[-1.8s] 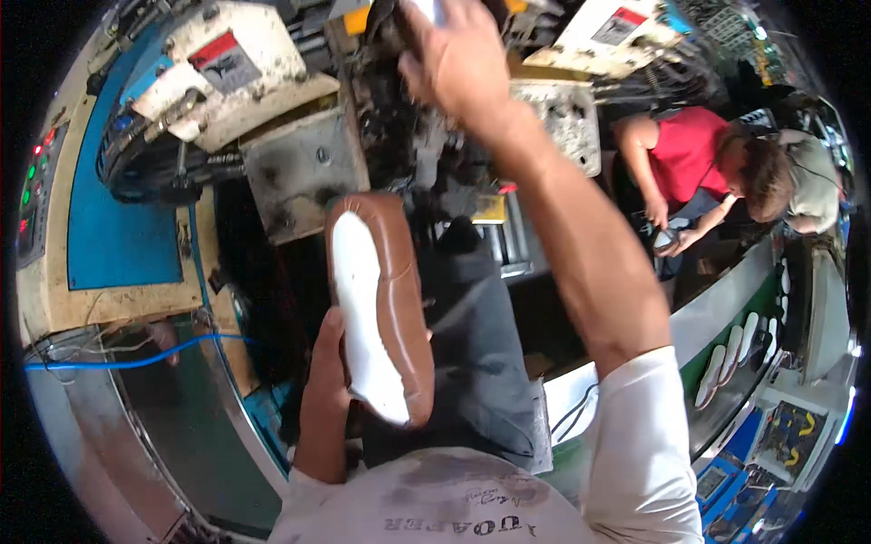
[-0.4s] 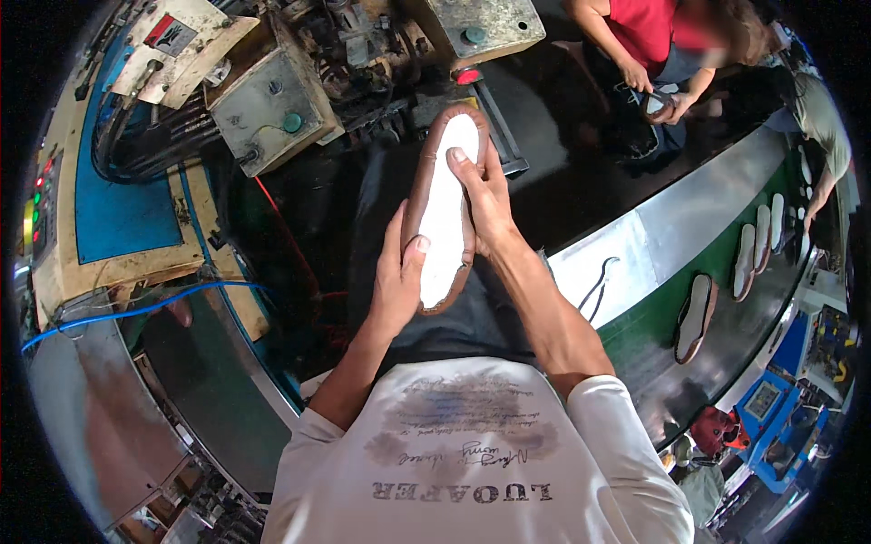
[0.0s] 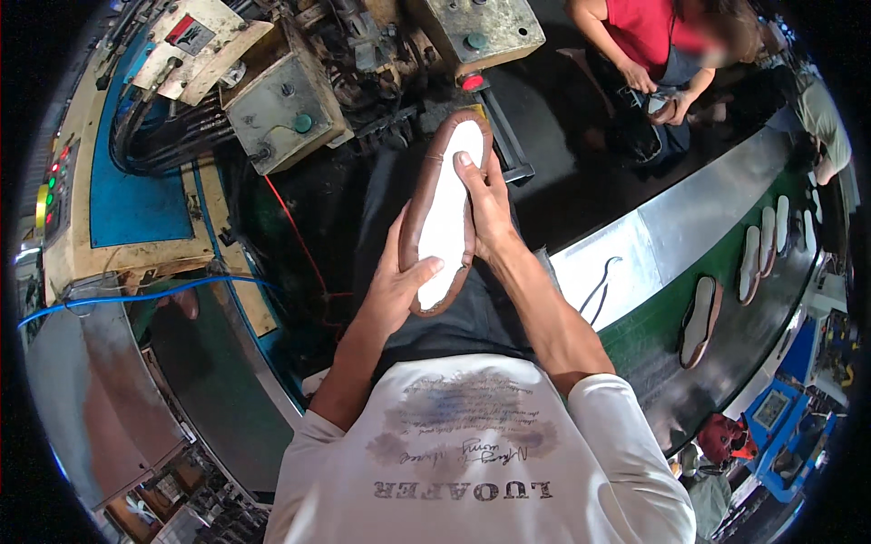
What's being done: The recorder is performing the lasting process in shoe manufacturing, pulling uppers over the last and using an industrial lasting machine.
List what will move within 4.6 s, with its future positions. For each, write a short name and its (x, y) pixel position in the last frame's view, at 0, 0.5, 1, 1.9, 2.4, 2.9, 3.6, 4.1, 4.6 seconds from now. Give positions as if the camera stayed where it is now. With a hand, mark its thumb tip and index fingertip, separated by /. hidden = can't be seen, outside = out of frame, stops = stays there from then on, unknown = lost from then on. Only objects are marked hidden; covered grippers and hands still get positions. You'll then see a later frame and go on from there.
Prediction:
brown leather shoe on last with white insole: (445, 214) (400, 235) (466, 251) (487, 248) (492, 251) (483, 264) (344, 258) (213, 375) (215, 379)
metal lasting pliers: (600, 288) (600, 288) (603, 285) (539, 265) (525, 263) (546, 254) (528, 237) (508, 228) (510, 235)
left hand: (437, 265)/(417, 206) (359, 245)/(355, 190) (488, 214)/(465, 177) (483, 253)/(469, 204) (494, 257)/(478, 209) (492, 248)/(482, 225) (378, 270)/(356, 218) (240, 382)/(223, 370) (248, 186)/(249, 177)
right hand: (458, 157)/(468, 139) (480, 212)/(475, 187) (595, 287)/(618, 284) (535, 285)/(531, 301) (532, 289)/(544, 294) (535, 270)/(540, 271) (521, 253)/(520, 266) (506, 240)/(504, 252) (503, 248)/(502, 264)

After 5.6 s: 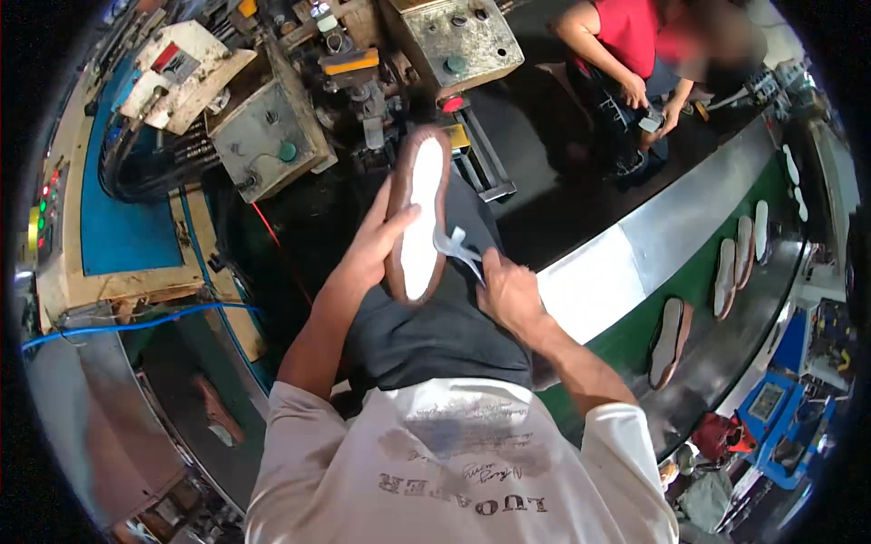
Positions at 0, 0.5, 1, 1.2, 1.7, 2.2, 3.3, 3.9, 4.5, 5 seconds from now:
brown leather shoe on last with white insole: (421, 215) (406, 250) (255, 337) (211, 374) (206, 365) (249, 328) hidden (191, 353) stops
brown leather shoe on last with white insole: (670, 343) (670, 343) (670, 343) (670, 343) (670, 343) (670, 343) (610, 300) (427, 283) (431, 279) (435, 272)
metal lasting pliers: (464, 256) (457, 237) (519, 219) (537, 207) (582, 246) (602, 296) hidden (598, 290) stops
left hand: (418, 206)/(405, 170) (427, 281)/(399, 225) (281, 353)/(249, 332) (253, 383)/(221, 376) (241, 386)/(224, 369) (254, 312)/(250, 298) (561, 299)/(564, 255) (416, 236)/(420, 187) (430, 233)/(426, 192) (426, 239)/(435, 198)
right hand: (475, 271)/(489, 259) (474, 265)/(480, 248) (509, 242)/(508, 238) (522, 225)/(524, 230) (568, 250)/(573, 258) (584, 306)/(603, 301) (601, 314)/(604, 303) (451, 325)/(470, 263) (425, 263)/(447, 199) (442, 267)/(452, 177)

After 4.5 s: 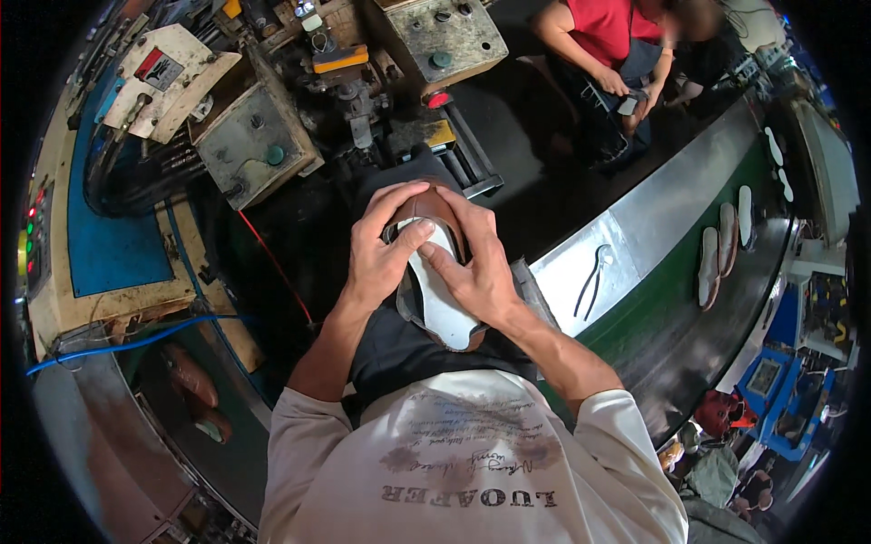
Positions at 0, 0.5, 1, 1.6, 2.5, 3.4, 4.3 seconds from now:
brown leather shoe on last with white insole: (438, 269) (442, 263) (465, 263) (467, 259) (472, 261) (469, 252) (453, 235)
left hand: (429, 226)/(423, 187) (426, 233)/(432, 192) (425, 210)/(438, 189) (447, 229)/(444, 197) (450, 222)/(447, 195) (452, 297)/(445, 255) (398, 183)/(402, 177)
right hand: (426, 257)/(444, 192) (444, 259)/(448, 171) (458, 229)/(459, 182) (459, 228)/(460, 187) (457, 229)/(466, 190) (470, 337)/(477, 274) (477, 324)/(455, 292)

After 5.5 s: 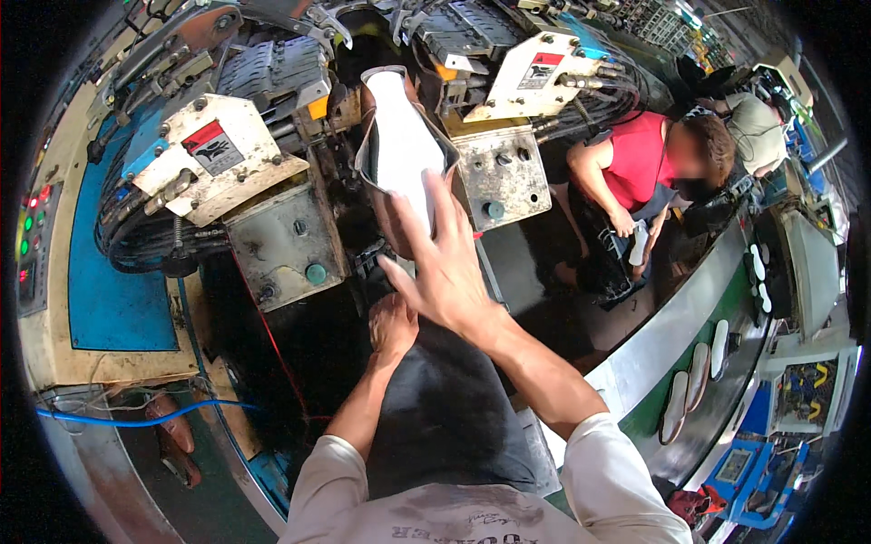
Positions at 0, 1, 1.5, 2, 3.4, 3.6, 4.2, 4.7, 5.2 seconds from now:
brown leather shoe on last with white insole: (406, 160) (421, 157) (414, 157) (379, 67) (377, 79) stops
brown leather shoe on last with white insole: (674, 407) (674, 407) (674, 407) (674, 407) (674, 407) (659, 449) (661, 446) (555, 405) (531, 417)
left hand: (411, 308)/(403, 297) (359, 233)/(355, 203) (369, 218)/(378, 167) (425, 256)/(421, 228) (462, 337)/(468, 322) (436, 348)/(439, 334) (614, 387)/(614, 373) (537, 394)/(537, 361) (457, 419)/(449, 368)
right hand: (402, 259)/(407, 197) (398, 242)/(396, 180) (398, 238)/(391, 180) (354, 130)/(358, 83) (592, 514)/(606, 514) (627, 448)/(643, 443) (654, 416)/(641, 401) (578, 380)/(561, 359) (581, 403)/(566, 373)

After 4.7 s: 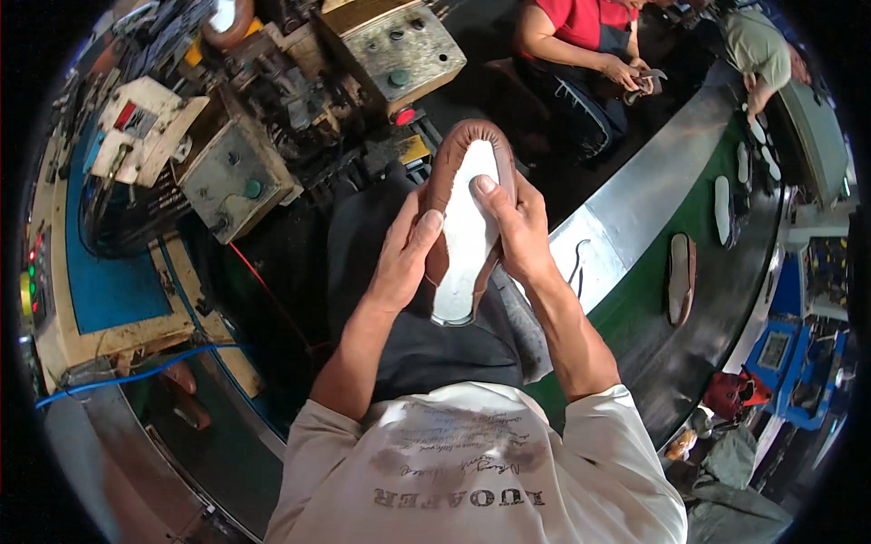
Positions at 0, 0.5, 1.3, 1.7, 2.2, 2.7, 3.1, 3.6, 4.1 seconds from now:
brown leather shoe on last with white insole: (226, 16) (226, 16) (226, 16) (226, 16) (226, 16) (226, 16) (226, 16) (223, 91) (193, 218)
brown leather shoe on last with white insole: (467, 222) (424, 235) (412, 289) (425, 281) (433, 279) (411, 258) (418, 221) (275, 32) (243, 51)
left hand: (437, 211)/(446, 184) (377, 271)/(368, 224) (382, 216)/(395, 197) (383, 215)/(404, 195) (419, 231)/(406, 206) (381, 201)/(381, 192) (287, 147)/(295, 141) (202, 119)/(237, 97) (205, 280)/(215, 233)
right hand: (483, 183)/(475, 176) (511, 219)/(495, 197) (408, 236)/(419, 204) (431, 233)/(432, 207) (436, 235)/(443, 213) (454, 338)/(423, 309) (466, 307)/(460, 261) (343, 124)/(299, 77) (273, 113)/(246, 77)

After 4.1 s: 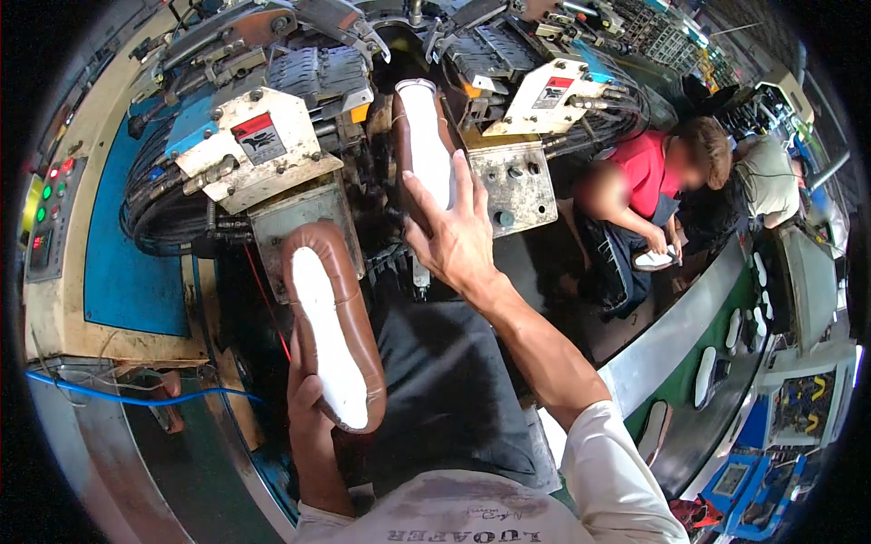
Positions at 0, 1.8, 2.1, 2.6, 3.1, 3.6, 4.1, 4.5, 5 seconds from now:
brown leather shoe on last with white insole: (333, 326) (498, 386) (522, 400) (509, 413) (488, 408) (485, 406) (486, 409) (473, 435) (504, 426)
brown leather shoe on last with white insole: (425, 152) hidden (454, 175) stops
metal lasting pliers: (593, 425) (593, 425) (593, 425) (593, 425) (593, 425) (587, 414) (542, 431) (537, 427) (564, 427)
left hand: (315, 383)/(307, 315) (462, 413)/(439, 356) (472, 426)/(462, 375) (470, 438)/(463, 393) (473, 430)/(458, 384) (463, 431)/(453, 385) (469, 449)/(449, 387) (427, 452)/(425, 395) (508, 430)/(510, 378)
right hand: (415, 227)/(408, 177) (474, 350)/(492, 291) (485, 384)/(519, 311) (497, 377)/(498, 340) (503, 364)/(495, 358) (579, 411)/(598, 403) (530, 443)/(520, 437) (523, 435)/(528, 435) (557, 432)/(551, 442)

